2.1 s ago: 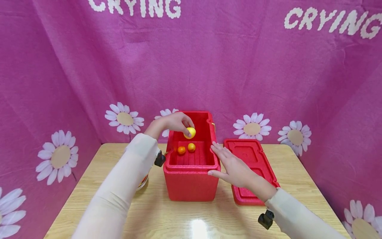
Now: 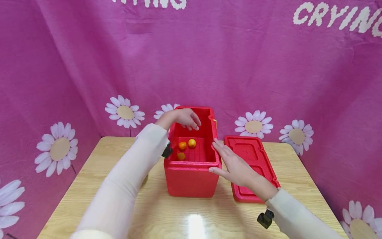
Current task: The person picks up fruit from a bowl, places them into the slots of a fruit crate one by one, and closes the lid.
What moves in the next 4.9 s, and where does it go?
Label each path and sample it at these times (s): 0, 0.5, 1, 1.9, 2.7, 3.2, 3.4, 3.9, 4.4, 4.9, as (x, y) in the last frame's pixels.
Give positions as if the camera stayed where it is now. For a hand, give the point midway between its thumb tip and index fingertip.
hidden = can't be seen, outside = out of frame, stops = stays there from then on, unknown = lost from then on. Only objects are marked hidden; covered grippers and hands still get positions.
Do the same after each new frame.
orange-red fruit: hidden (142, 169) (142, 169) (142, 169) (142, 169) (141, 171) (140, 172) (140, 170) (143, 166) (144, 160)
left hand: (201, 127) (188, 129) (162, 147) (149, 164) (148, 165) (147, 167) (148, 167) (147, 166) (150, 163) (151, 156)

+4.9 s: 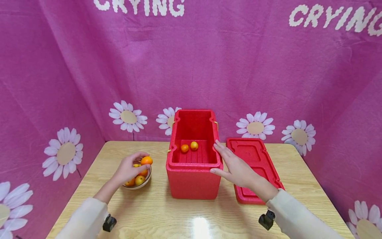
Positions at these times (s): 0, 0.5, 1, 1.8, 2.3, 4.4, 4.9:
orange-red fruit: (146, 161) (148, 154) (150, 144) (165, 133) (178, 129) (198, 144) (198, 144)
left hand: (154, 159) (155, 152) (158, 143) (173, 134) (185, 129) (210, 132) (208, 136)

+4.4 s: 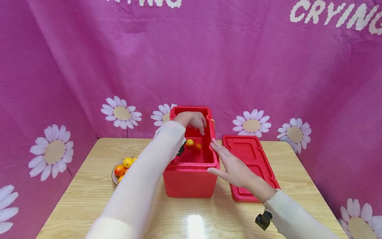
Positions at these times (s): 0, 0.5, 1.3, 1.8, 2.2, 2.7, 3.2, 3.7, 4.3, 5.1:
left hand: (207, 130) (204, 134) (147, 151) (139, 156) (142, 158) (145, 160) (146, 160) (145, 160) (146, 159) (147, 155)

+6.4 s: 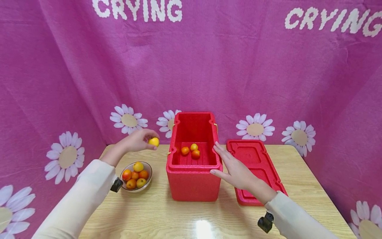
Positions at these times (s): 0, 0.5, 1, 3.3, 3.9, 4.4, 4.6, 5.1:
yellow fruit: (154, 142) (161, 138) (174, 131) (202, 145) stops
left hand: (162, 143) (169, 138) (181, 132) (210, 128) (202, 135) (171, 148) (157, 154) (136, 170)

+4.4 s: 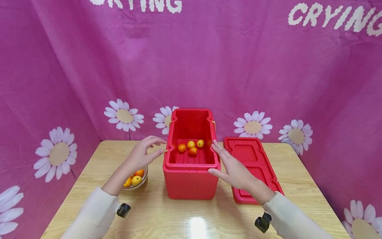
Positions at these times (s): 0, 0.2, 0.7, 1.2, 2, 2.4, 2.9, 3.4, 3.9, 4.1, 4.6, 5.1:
orange-red fruit: (122, 172) (122, 172) (122, 172) (121, 171) (122, 171) (123, 172) (122, 171) (125, 169) (127, 165) (129, 163) (133, 157) (140, 152)
left hand: (169, 146) (154, 152) (131, 167) (130, 168) (130, 169) (130, 170) (130, 168) (134, 166) (137, 161) (139, 160) (142, 155) (148, 150)

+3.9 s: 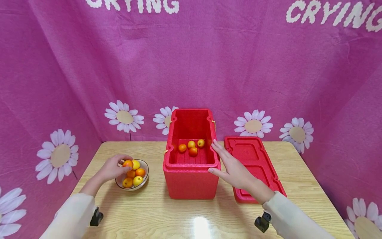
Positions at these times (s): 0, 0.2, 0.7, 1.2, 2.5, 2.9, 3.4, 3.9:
orange-red fruit: (128, 165) (129, 164) (133, 157) (140, 152) (156, 125) (167, 123) (187, 120) (192, 127)
left hand: (137, 162) (139, 160) (143, 155) (148, 150) (165, 126) (176, 123) (194, 120) (199, 125)

